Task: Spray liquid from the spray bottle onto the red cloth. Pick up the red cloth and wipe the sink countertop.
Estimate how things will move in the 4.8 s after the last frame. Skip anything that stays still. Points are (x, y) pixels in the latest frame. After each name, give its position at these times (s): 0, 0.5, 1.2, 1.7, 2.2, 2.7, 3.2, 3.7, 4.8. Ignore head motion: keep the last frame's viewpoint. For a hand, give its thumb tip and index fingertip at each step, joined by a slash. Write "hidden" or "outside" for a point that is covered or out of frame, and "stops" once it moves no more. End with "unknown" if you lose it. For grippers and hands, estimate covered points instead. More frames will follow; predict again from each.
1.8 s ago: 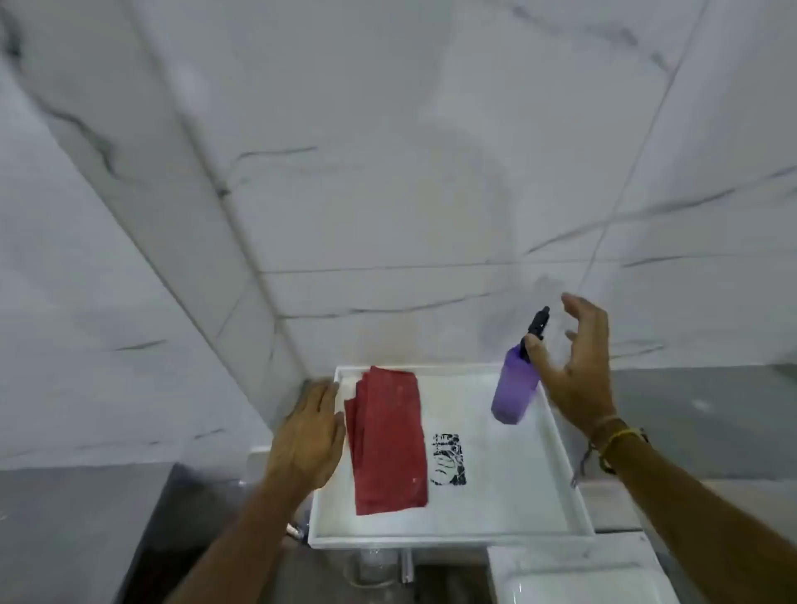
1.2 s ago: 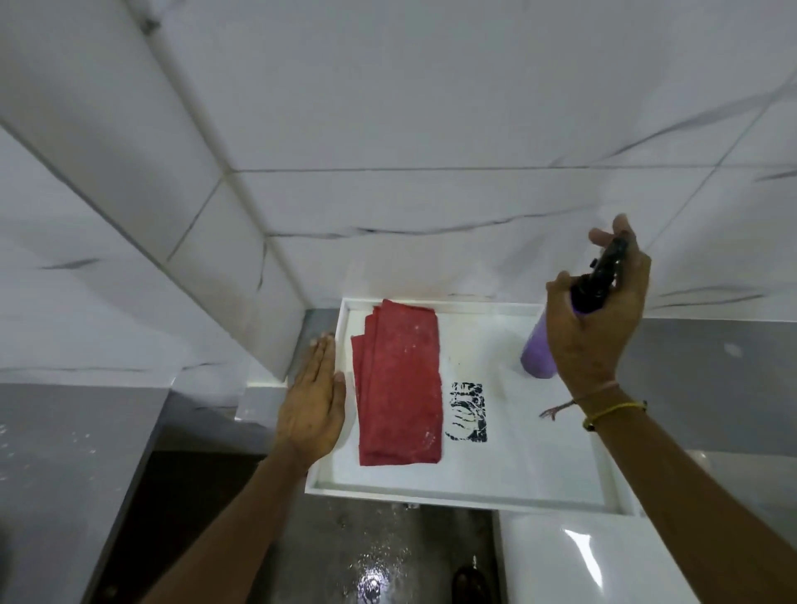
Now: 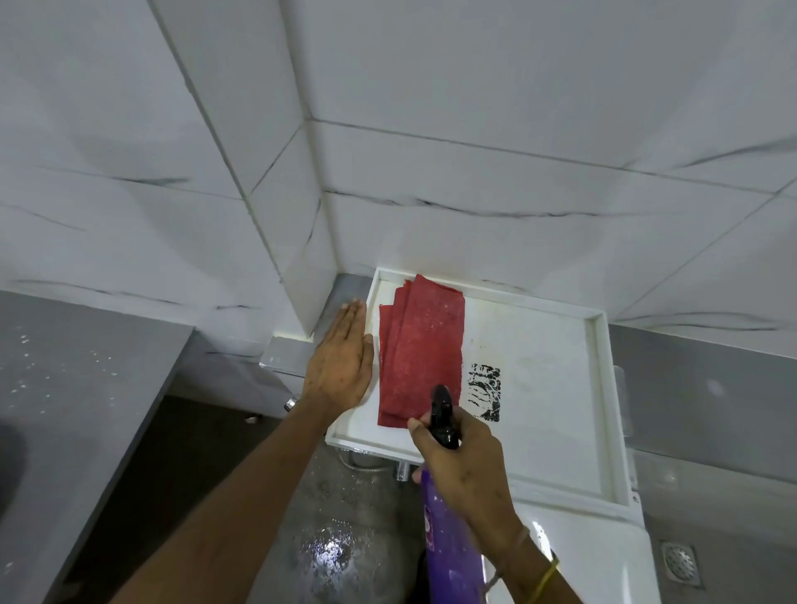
purple spray bottle: (450, 526) (450, 493) (561, 350) (567, 334) (578, 329) (578, 329) (578, 329) hidden hidden
red cloth: (421, 350) (421, 350) (421, 350) (421, 350) (421, 350) (421, 359) (401, 361) (101, 438) (13, 327)
left hand: (369, 333)/(358, 300) (370, 333)/(359, 301) (373, 335)/(360, 301) (373, 336)/(359, 305) (374, 338)/(359, 305) (377, 336)/(359, 304) (132, 480)/(154, 419) outside outside
right hand: (410, 414)/(418, 422) (418, 371)/(425, 384) (577, 276)/(600, 250) (580, 271)/(618, 247) (600, 362)/(627, 350) (428, 318)/(461, 327) (419, 347)/(409, 310) (94, 374)/(98, 362) outside

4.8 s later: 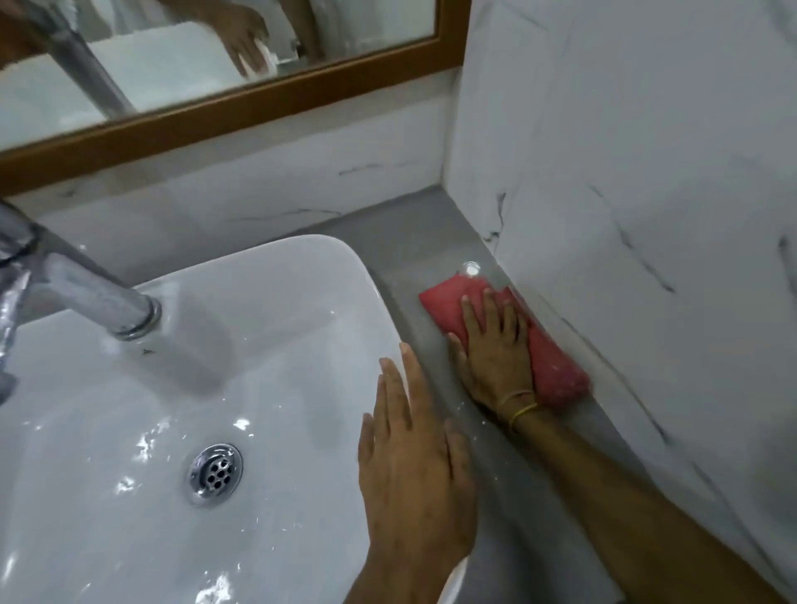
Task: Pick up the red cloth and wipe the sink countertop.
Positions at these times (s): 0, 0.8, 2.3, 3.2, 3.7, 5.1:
red cloth: (504, 339) (569, 526) outside outside outside outside
left hand: (455, 416)/(407, 352) (451, 421)/(408, 350) outside outside outside outside
right hand: (452, 336)/(470, 297) (510, 519)/(520, 464) (310, 552)/(336, 469) outside outside outside

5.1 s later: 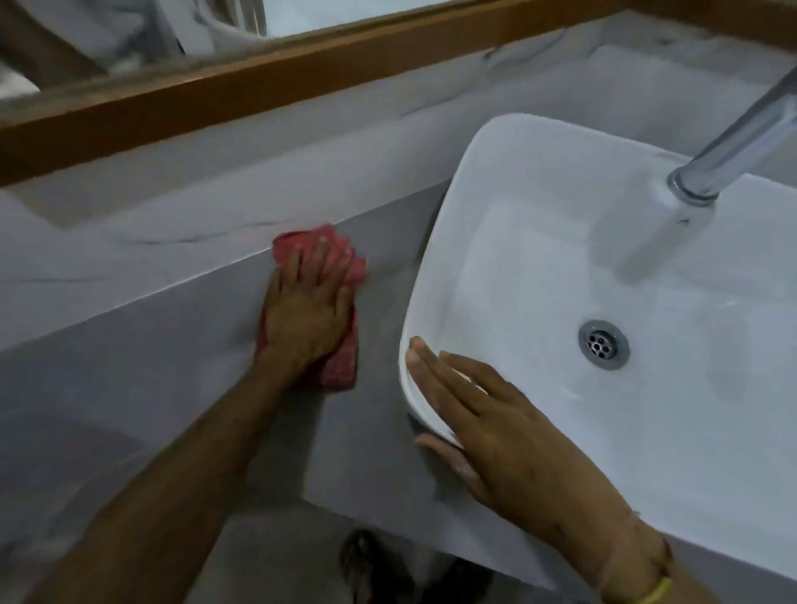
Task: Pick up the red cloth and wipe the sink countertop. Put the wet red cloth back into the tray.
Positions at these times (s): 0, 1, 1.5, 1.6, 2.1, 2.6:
red cloth: (314, 309) (362, 427) (345, 460) (338, 510) outside hidden
left hand: (348, 286)/(345, 248) (349, 363)/(309, 348) (339, 395)/(334, 393) (337, 433)/(335, 432) outside unknown
right hand: (418, 437)/(410, 356) (365, 517)/(400, 497) (336, 523)/(354, 504) (336, 582)/(352, 529) outside unknown

